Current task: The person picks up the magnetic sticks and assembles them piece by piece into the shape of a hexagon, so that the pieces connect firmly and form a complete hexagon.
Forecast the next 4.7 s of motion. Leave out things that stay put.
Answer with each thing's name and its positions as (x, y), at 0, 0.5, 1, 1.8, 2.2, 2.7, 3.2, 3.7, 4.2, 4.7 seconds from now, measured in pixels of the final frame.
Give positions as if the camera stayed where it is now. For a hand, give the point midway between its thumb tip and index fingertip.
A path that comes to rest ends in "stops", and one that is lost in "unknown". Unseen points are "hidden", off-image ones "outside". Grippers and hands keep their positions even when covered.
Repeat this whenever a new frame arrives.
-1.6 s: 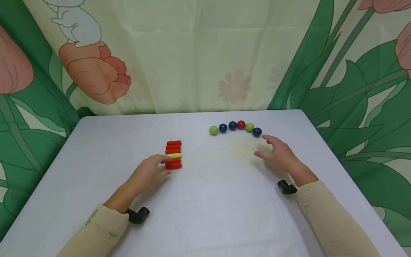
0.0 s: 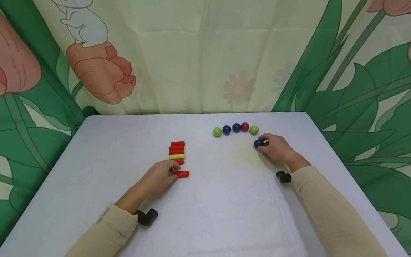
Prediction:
red magnetic stick: (181, 174) (188, 173) (200, 172) (221, 168) (227, 167) (231, 166) stops
dark blue magnetic ball: (258, 144) (257, 150) (257, 156) (252, 163) (249, 165) stops
left hand: (180, 175) (189, 176) (201, 173) (222, 168) (228, 167) (232, 166) stops
right hand: (262, 143) (260, 150) (259, 156) (254, 163) (251, 165) (248, 165) (246, 164) stops

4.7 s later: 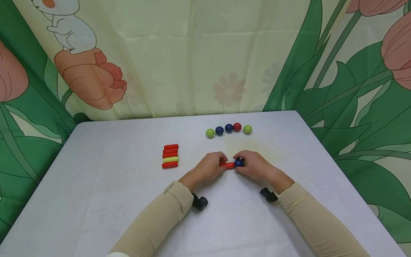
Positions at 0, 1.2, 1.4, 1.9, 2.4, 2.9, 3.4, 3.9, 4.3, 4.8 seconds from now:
lime green magnetic ball: (210, 133) (210, 133) (210, 133) (211, 133) (210, 133) (209, 135) (208, 138) (211, 148) (214, 154) (219, 161)
left hand: (229, 165) (213, 144) (213, 139) (212, 134) (213, 132) (214, 134) (213, 138) (216, 148) (220, 155) (224, 162)

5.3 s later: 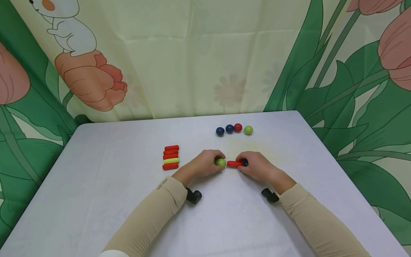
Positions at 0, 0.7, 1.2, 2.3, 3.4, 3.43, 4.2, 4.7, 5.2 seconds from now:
red magnetic stick: (234, 164) (235, 164) (237, 165) (240, 166) (242, 169) stops
dark blue magnetic ball: (245, 163) (246, 163) (246, 164) hidden (254, 180) stops
lime green magnetic ball: (221, 163) (223, 164) (224, 164) (228, 164) (232, 162) stops
red magnetic stick: (170, 166) (170, 166) (170, 166) (171, 166) (180, 170) (181, 170) (209, 163) (217, 162) (220, 161)
left hand: (227, 165) (227, 165) (213, 161) (175, 168) (182, 171) (184, 171) (212, 164) (221, 163) (223, 161)

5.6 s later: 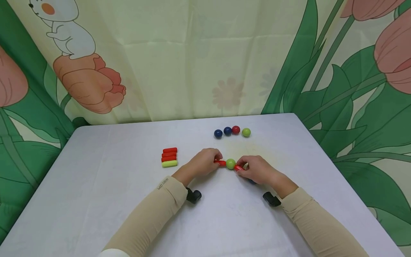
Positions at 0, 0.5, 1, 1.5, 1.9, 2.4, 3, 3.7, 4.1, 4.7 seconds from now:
red magnetic stick: (240, 170) (241, 171) (243, 173) (246, 177) (247, 178) (251, 179) (255, 180) stops
dark blue magnetic ball: (252, 181) (252, 181) (252, 184) (255, 185) (255, 188) (259, 189) (263, 191) stops
lime green magnetic ball: (231, 164) (232, 164) (234, 164) (237, 165) (240, 166) (243, 167) stops
red magnetic stick: (220, 163) (221, 164) (224, 164) (226, 165) (228, 164) (231, 165) (234, 166) stops
dark blue magnetic ball: (218, 133) (218, 133) (218, 133) (218, 133) (218, 133) (218, 133) (218, 133) (218, 134) (217, 139) (217, 155)
left hand: (222, 163) (223, 164) (227, 164) (229, 164) (225, 164) (219, 155) (220, 136) (222, 133) (221, 140) (222, 158)

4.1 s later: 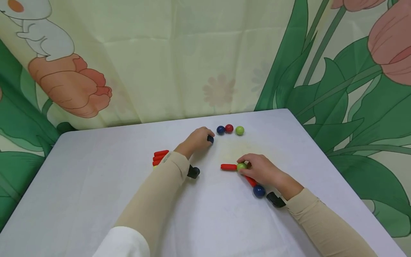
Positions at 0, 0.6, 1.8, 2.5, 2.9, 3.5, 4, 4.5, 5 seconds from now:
red magnetic stick: (250, 181) (250, 181) (251, 181) (251, 181) (250, 180) (251, 183) (252, 185) (252, 190) (253, 191)
dark blue magnetic ball: (259, 191) (259, 192) (259, 191) (260, 191) (259, 190) (258, 195) (258, 199) (256, 205) (256, 207)
lime green magnetic ball: (241, 168) (241, 168) (241, 168) (241, 168) (241, 166) (243, 170) (244, 174) (247, 179) (248, 180)
red magnetic stick: (229, 167) (228, 168) (229, 167) (229, 167) (228, 167) (231, 167) (232, 167) (236, 170) (237, 171)
dark blue magnetic ball: (209, 139) (210, 157) (217, 165) (216, 166) (215, 166) (219, 163) (221, 164) (224, 164) (225, 165)
yellow-green magnetic stick: (160, 168) (160, 168) (160, 168) (160, 168) (161, 168) (162, 168) (163, 169) (175, 170) (195, 166)
left hand: (215, 140) (216, 159) (224, 169) (203, 164) (175, 164) (165, 169) (164, 170) (178, 170) (196, 166)

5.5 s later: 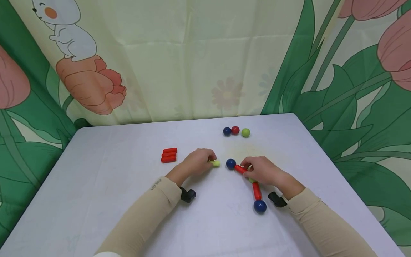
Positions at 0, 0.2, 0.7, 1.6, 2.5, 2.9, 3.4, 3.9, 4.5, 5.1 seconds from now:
red magnetic stick: (257, 191) (257, 192) (257, 192) (257, 196) (259, 198) (262, 200) (264, 203) stops
dark blue magnetic ball: (259, 206) (259, 207) (260, 207) (257, 212) (258, 214) (260, 216) (262, 219) stops
lime green magnetic ball: (252, 180) (252, 180) (253, 180) (255, 183) (259, 185) (262, 187) (266, 189) stops
red magnetic stick: (241, 170) (241, 170) (242, 171) (245, 172) (249, 177) (253, 178) (257, 181) stops
dark blue magnetic ball: (231, 164) (231, 164) (231, 165) (235, 165) (240, 165) (243, 166) (247, 167) stops
yellow-green magnetic stick: (213, 163) (217, 163) (220, 163) (223, 165) (228, 164) (231, 165) stops
dark blue magnetic ball: (227, 131) (227, 131) (227, 131) (227, 131) (227, 131) (227, 131) (227, 131) (225, 135) (218, 148) (216, 162)
left hand: (216, 163) (219, 162) (221, 163) (223, 164) (224, 159) (221, 142) (229, 131) (230, 135) (223, 150) (222, 163)

